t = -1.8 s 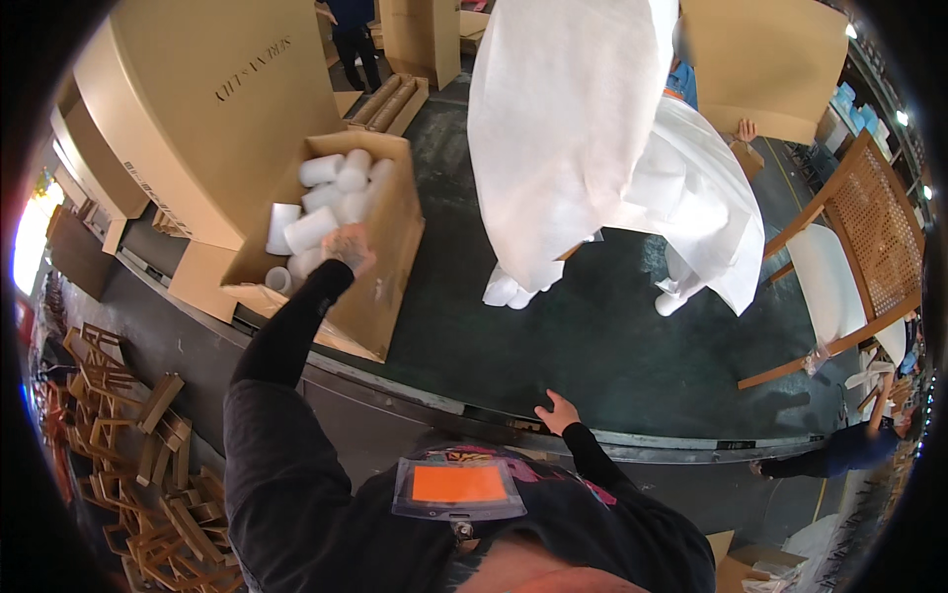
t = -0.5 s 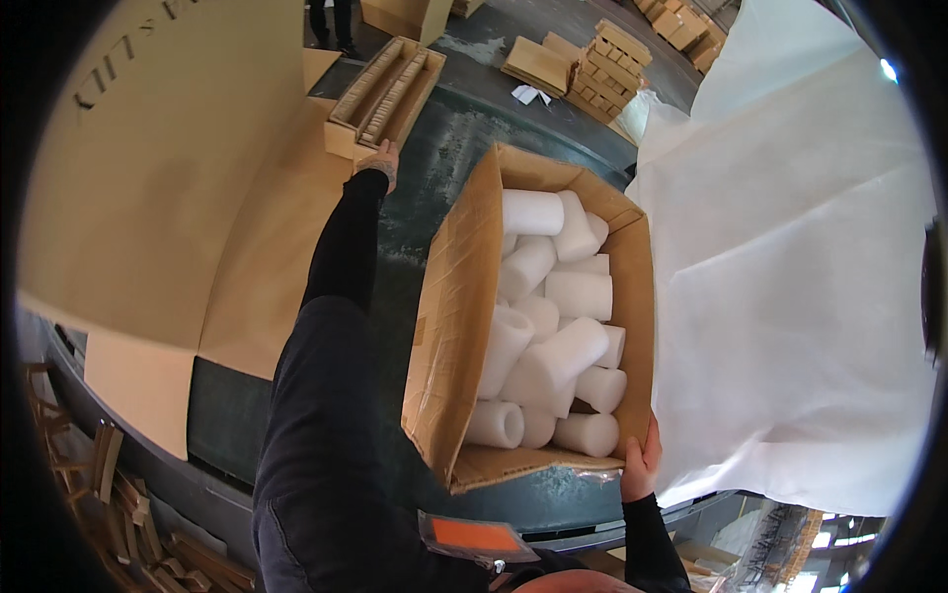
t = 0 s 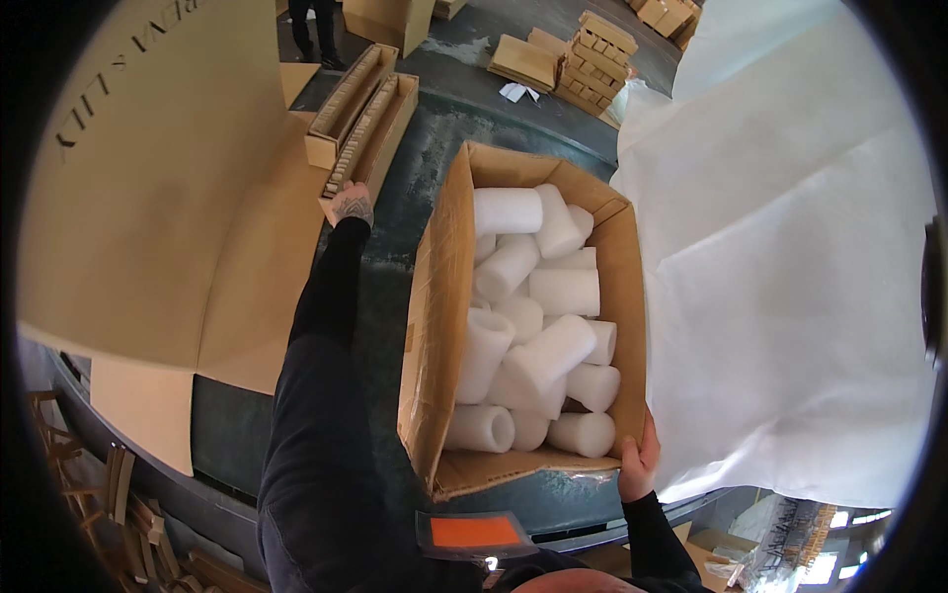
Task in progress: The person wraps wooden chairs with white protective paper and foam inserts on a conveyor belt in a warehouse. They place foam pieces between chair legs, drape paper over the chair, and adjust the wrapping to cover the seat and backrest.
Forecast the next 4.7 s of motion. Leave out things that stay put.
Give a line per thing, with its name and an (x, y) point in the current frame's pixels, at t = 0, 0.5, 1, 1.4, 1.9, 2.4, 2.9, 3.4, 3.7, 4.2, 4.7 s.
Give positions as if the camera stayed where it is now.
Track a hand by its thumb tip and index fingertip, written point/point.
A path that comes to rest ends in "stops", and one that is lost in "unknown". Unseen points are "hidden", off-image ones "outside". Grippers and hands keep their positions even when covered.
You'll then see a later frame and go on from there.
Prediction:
cardboard box of foam caps: (526, 319) (518, 338) (495, 350) stops
long narrow cardboard protector: (372, 144) (333, 130) (694, 560) (726, 451) (838, 466) hidden hidden hidden hidden hidden hidden
left hand: (364, 199)/(356, 195) (289, 334)/(271, 343) outside unknown
right hand: (629, 441)/(638, 402) (599, 437)/(637, 391) outside/(754, 446) (745, 552)/(762, 452) outside/(831, 396) (717, 588)/(746, 546) (720, 526)/(725, 489) unknown

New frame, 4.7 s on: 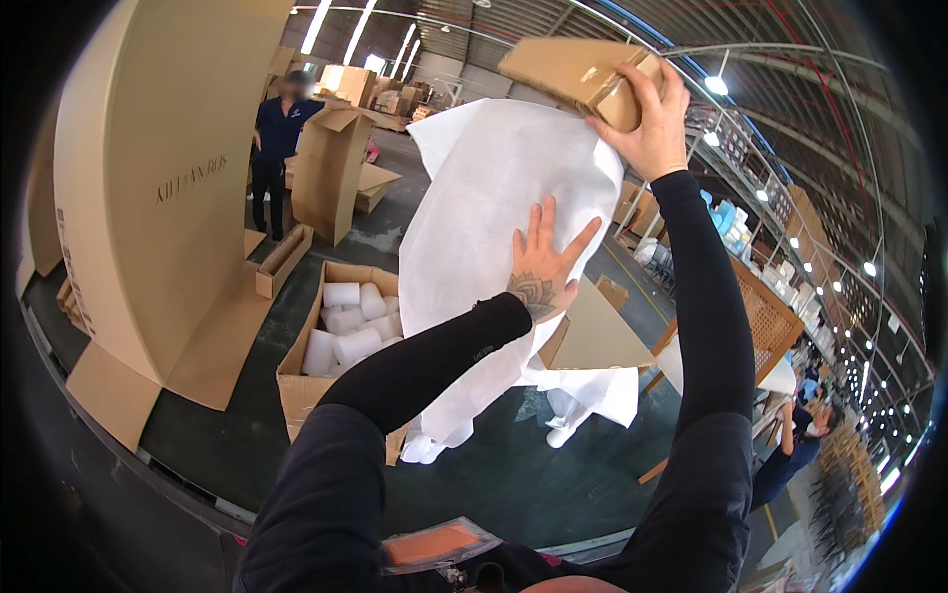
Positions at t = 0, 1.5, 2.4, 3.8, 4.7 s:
cardboard box of foam caps: (338, 348) (356, 362) (366, 497) (680, 537) (723, 468)
long narrow cardboard protector: (581, 77) hidden hidden hidden (744, 283)
left hand: (569, 277)/(597, 219) (361, 274)/(342, 238) outside/(403, 577) (700, 522)/(672, 532) (714, 419)/(705, 397)

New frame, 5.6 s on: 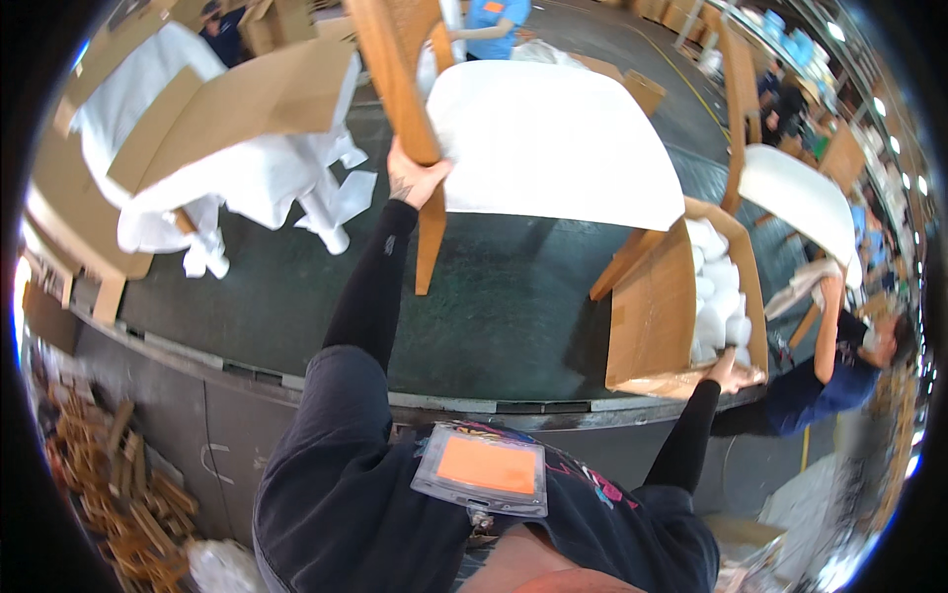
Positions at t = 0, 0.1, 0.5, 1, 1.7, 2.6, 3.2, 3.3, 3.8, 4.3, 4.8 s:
cardboard box of foam caps: (684, 304) (689, 317) (676, 314) (689, 326) (665, 309) stops
wooden cane-back chair with white seat: (526, 141) (546, 148) (513, 137) (514, 140) (500, 137) (491, 115) (405, 110) stops
white wrapping sheet: (412, 24) (412, 24) (412, 24) (412, 24) (412, 24) (412, 24) (412, 24) (412, 24) outside outside (486, 123)
left hand: (451, 158)/(423, 132) (453, 157)/(418, 134) (419, 129)/(390, 122) (424, 134)/(397, 124) (421, 146)/(389, 132) (429, 157)/(399, 136) outside outside outside (273, 130)/(250, 97) (441, 345)/(431, 328)
right hand: (731, 347)/(756, 374) (719, 349)/(736, 386) (707, 352)/(725, 379) (726, 375)/(752, 384) (584, 194)/(615, 147) (594, 170)/(608, 118) outside outside outside (569, 43)/outside (652, 240)/(645, 221)

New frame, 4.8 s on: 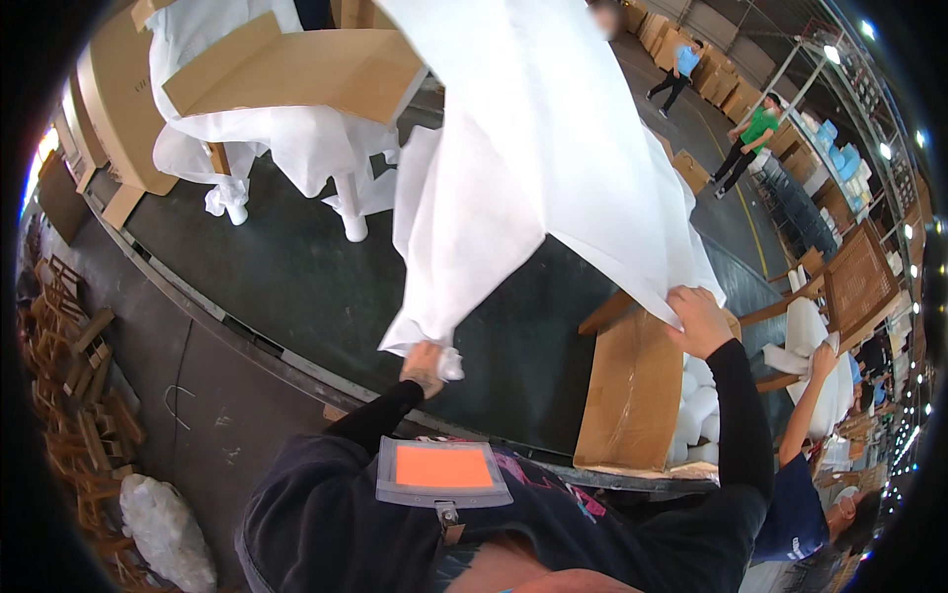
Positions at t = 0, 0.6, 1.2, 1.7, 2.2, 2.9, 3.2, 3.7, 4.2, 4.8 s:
white wrapping sheet: (541, 163) (539, 165) (586, 101) (604, 93) (619, 128) (619, 128) (619, 128) (619, 128) (577, 92) (401, 124)
white foam leg cap: hidden hidden hidden (655, 313) (738, 317) (560, 387) (556, 379) stops
white foam leg cap: hidden hidden hidden hidden hidden (704, 304) (655, 267) (486, 267) (437, 290) (364, 219)
left hand: (439, 366)/(433, 347) (507, 286)/(511, 275) (523, 269)/(529, 253) (694, 191)/(687, 164) (601, 282)/(598, 273) (681, 339)/(685, 324) (581, 300)/(604, 274) (448, 241)/(442, 228) (376, 177)/(369, 174) (375, 152)/(369, 139)
right hand: (670, 324)/(669, 304) (539, 308)/(544, 289) (611, 342)/(609, 340) (647, 337)/(659, 300) (743, 317)/(728, 308) (539, 393)/(568, 392) (536, 399)/(567, 409) (460, 320)/(478, 307) (434, 349)/(449, 336) (353, 268)/(362, 240)

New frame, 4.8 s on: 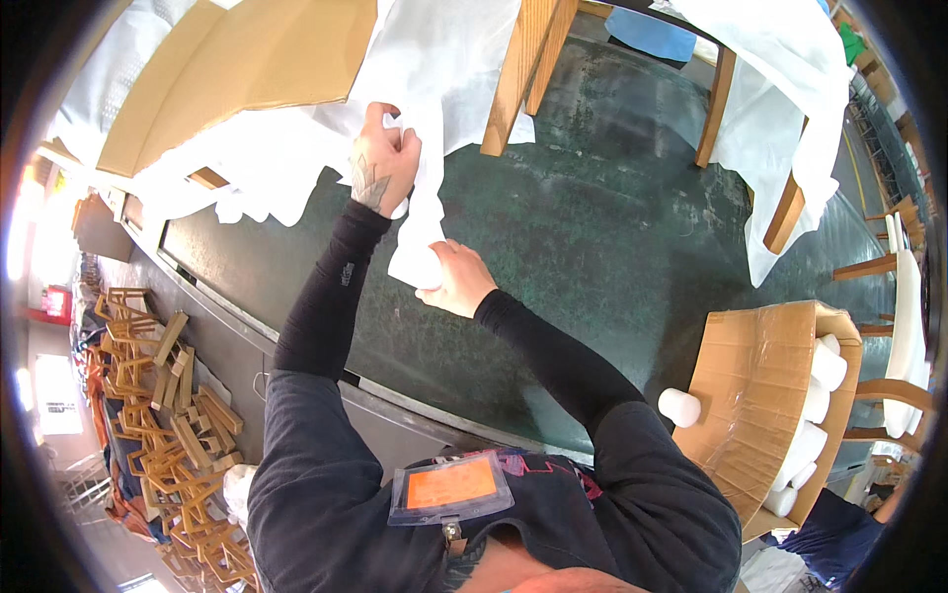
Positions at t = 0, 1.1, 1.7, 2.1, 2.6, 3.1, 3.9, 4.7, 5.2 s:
wooden cane-back chair with white seat: (530, 59) (556, 57) (554, 11) outside outside (651, 5) (651, 5) outside outside
white wrapping sheet: (444, 74) (496, 98) (724, 37) (715, 33) outside (711, 6) (710, 40) outside (684, 9)
white foam leg cap: (418, 264) (539, 225) (511, 135) (471, 167) (510, 118) stops
left hand: (413, 132)/(397, 111) (543, 51)/(519, 52) (549, 56)/(531, 58) (537, 58)/(515, 63) (487, 58)/(462, 66) (770, 130)/(736, 123) outside (783, 139)/(808, 107) (775, 114)/(792, 60)
right hand: (423, 294)/(429, 249) (492, 236)/(519, 215) (466, 158)/(500, 145) (526, 175)/(486, 159) (805, 213)/(832, 185) (746, 180)/(763, 185) (718, 246)/(731, 241) (741, 216)/(770, 223) (650, 287)/(660, 284)

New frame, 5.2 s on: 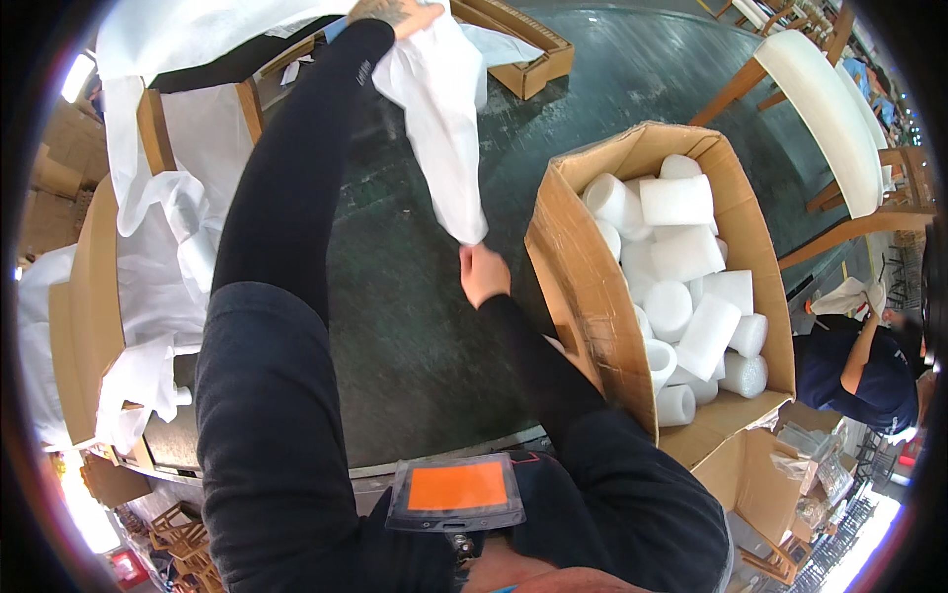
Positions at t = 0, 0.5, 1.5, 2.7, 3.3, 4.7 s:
wooden cane-back chair with white seat: (215, 82) (180, 110) (221, 70) (217, 65) (214, 71) (248, 338)
white wrapping sheet: (296, 15) (454, 155) (253, 9) (270, 2) (278, 6) (237, 166)
white foam leg cap: hidden (547, 339) (469, 151) (462, 142) (450, 107) hidden
left hand: (434, 11)/outside outside outside outside outside (521, 183)/(493, 164)
right hand: (461, 259)/(470, 248) (537, 372)/(546, 337) (508, 165)/(479, 158) (502, 153)/(470, 153) (496, 118)/(457, 118) (650, 360)/(661, 330)

